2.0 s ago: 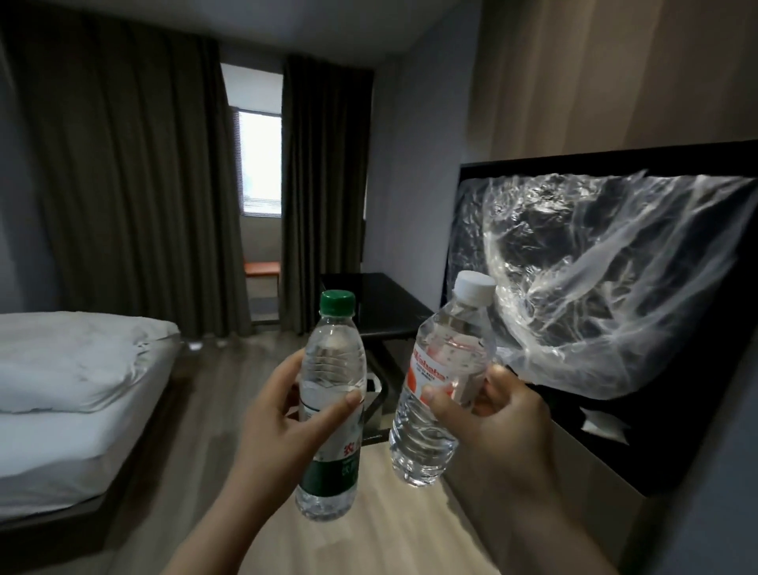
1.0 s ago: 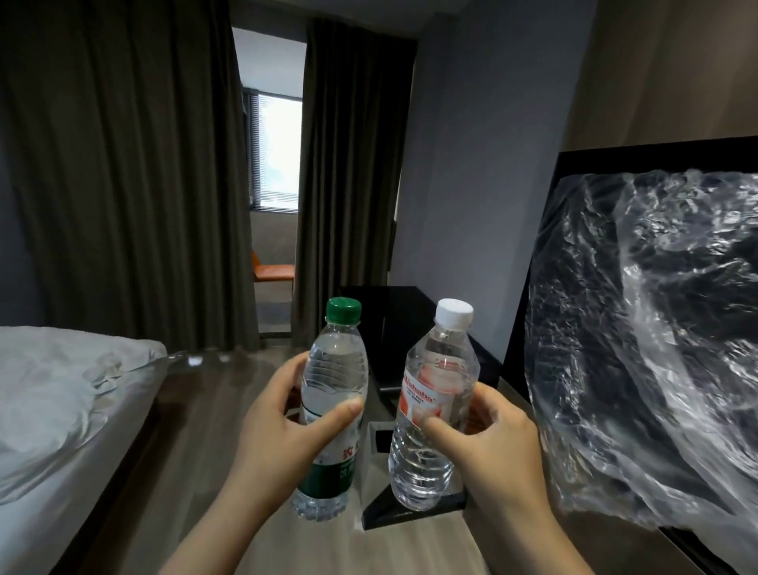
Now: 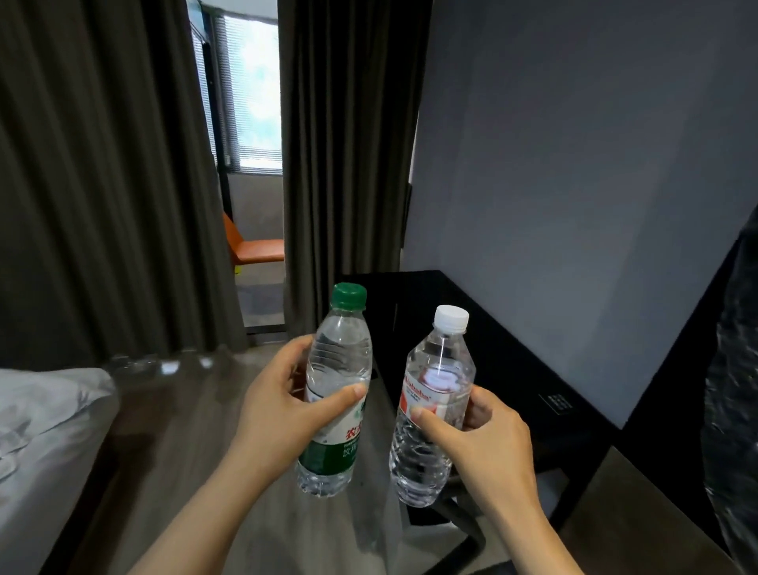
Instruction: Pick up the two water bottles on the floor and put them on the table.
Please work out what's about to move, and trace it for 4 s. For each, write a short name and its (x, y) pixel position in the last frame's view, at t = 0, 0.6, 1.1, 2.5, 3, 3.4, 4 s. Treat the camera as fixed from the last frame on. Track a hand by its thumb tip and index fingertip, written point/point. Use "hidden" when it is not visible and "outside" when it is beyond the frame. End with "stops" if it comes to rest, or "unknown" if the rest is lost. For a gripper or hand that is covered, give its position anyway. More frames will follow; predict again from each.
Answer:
green-capped water bottle: (336, 391) (340, 298) (348, 277) (395, 319) (395, 325) (396, 326) (397, 316)
white-capped water bottle with red and white label: (432, 407) (392, 306) (386, 294) (414, 335) (413, 335) (413, 339) (412, 333)
left hand: (361, 395)/(341, 348) (356, 299)/(347, 280) (358, 278)/(359, 267) (408, 317)/(408, 318) (409, 324)/(407, 325) (411, 324)/(407, 325) (409, 311)/(410, 311)
right hand: (414, 417)/(432, 384) (382, 306)/(393, 300) (378, 288)/(390, 295) (415, 325)/(416, 340) (417, 328)/(419, 338) (418, 330)/(420, 344) (418, 332)/(419, 337)

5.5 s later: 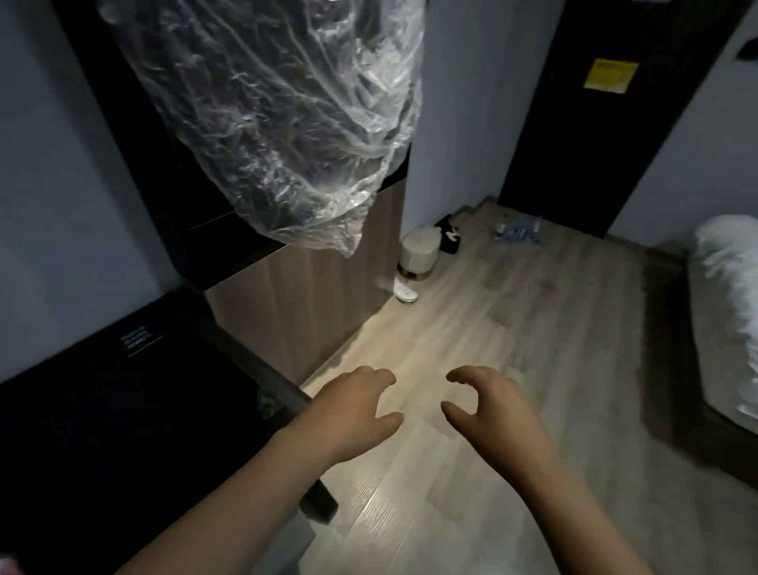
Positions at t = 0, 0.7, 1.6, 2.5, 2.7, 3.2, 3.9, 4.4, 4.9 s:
left hand: (408, 408)/(401, 370) (533, 266)/(530, 248) (567, 179)/(562, 172) (562, 141)/(559, 138) (568, 136)/(565, 133) (568, 127)/(567, 127) (567, 127)/(563, 129) (556, 140)/(551, 142) (542, 165)/(537, 165)
right hand: (442, 400)/(444, 371) (570, 271)/(575, 257) (594, 178)/(596, 172) (582, 140)/(585, 136) (589, 134)/(591, 131) (584, 131)/(585, 129) (583, 132)/(583, 131) (573, 143)/(573, 143) (559, 170)/(559, 170)

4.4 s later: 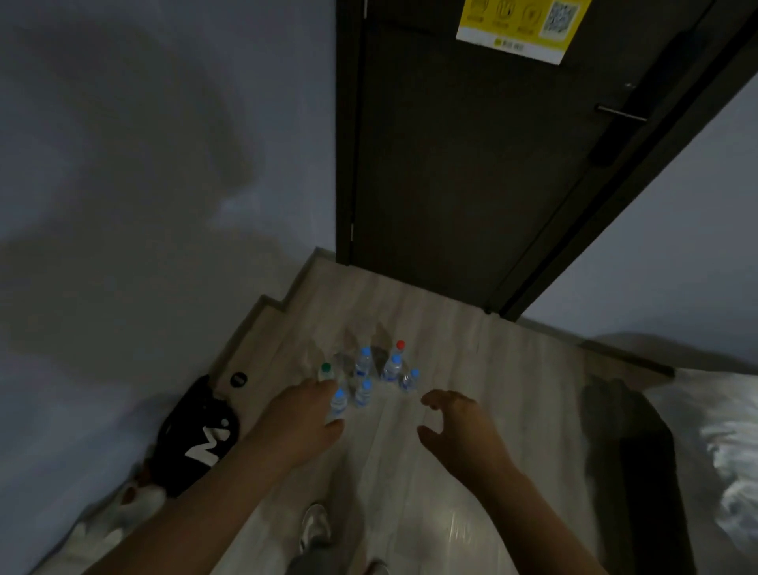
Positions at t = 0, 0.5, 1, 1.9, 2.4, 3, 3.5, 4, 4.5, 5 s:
blue-capped water bottle with blue label: (339, 403) (339, 403) (339, 403) (339, 403) (339, 400) (337, 405) (339, 385) (336, 346) (327, 253) (239, 63)
blue-capped water bottle with blue label: (362, 392) (362, 392) (362, 392) (362, 392) (364, 393) (367, 395) (372, 375) (375, 333) (391, 230) (375, 31)
left hand: (344, 415)/(335, 388) (346, 386)/(336, 362) (341, 402)/(335, 385) (344, 409)/(336, 391) (346, 406)/(339, 391) (345, 408)/(339, 397) (346, 386)/(341, 374) (350, 343)/(342, 335) (348, 246)/(331, 231) (275, 46)/(249, 33)
right hand: (415, 424)/(418, 394) (399, 397)/(402, 378) (380, 401)/(382, 386) (368, 407)/(375, 386) (358, 401)/(363, 386) (363, 403)/(368, 391) (368, 384)/(372, 371) (369, 338)/(375, 327) (380, 235)/(389, 218) (351, 41)/(367, 4)

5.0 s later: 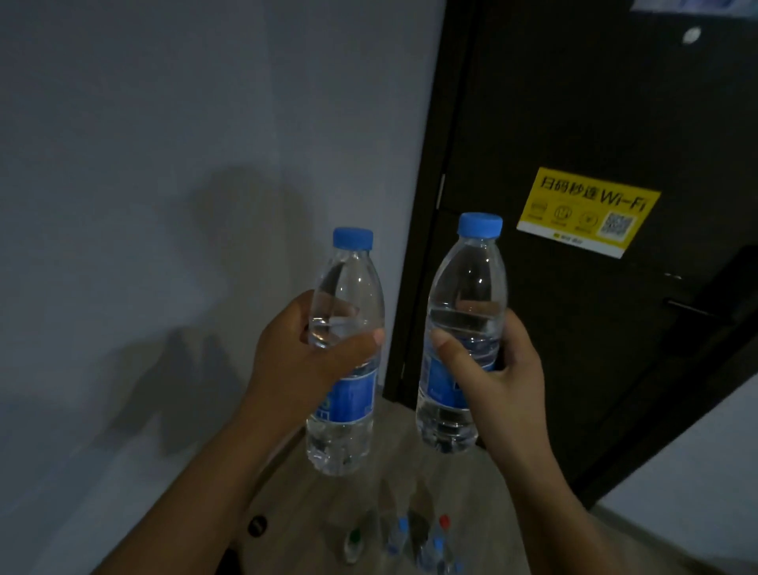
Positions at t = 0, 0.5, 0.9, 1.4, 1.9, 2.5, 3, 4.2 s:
blue-capped water bottle with blue label: (345, 352) (320, 362) outside hidden hidden hidden hidden hidden
blue-capped water bottle with blue label: (462, 334) (465, 280) (189, 434) hidden hidden hidden hidden hidden
left hand: (376, 337)/(355, 310) (362, 335)/(312, 310) outside unknown
right hand: (441, 345)/(455, 303) (437, 300)/(439, 245) (118, 524)/(144, 389) unknown

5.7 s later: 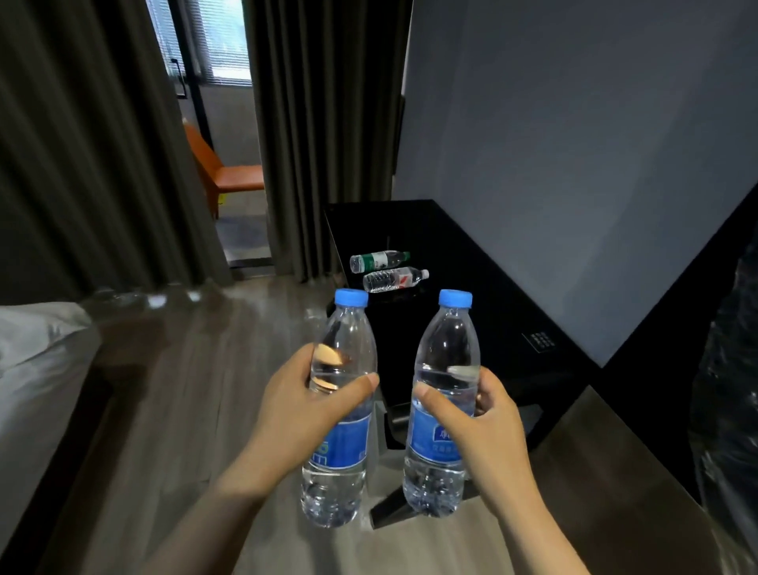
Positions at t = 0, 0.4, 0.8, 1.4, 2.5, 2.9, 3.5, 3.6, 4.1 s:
blue-capped water bottle with blue label: (340, 409) (369, 322) (372, 289) (362, 261) (405, 291) (406, 297) (405, 301) stops
blue-capped water bottle with blue label: (442, 403) (440, 317) (428, 289) (406, 279) (431, 313) (431, 316) (429, 321) stops
left hand: (371, 380)/(350, 369) (389, 304)/(373, 298) (391, 276)/(378, 272) (383, 255)/(381, 251) (424, 291)/(418, 290) (425, 298)/(420, 295) stops
right hand: (415, 396)/(435, 372) (421, 309)/(435, 299) (414, 281)/(426, 275) (398, 269)/(410, 273) (430, 300)/(439, 311) (432, 303)/(441, 316) (432, 307)/(439, 323) (431, 307)/(438, 323) (430, 310)/(443, 331)

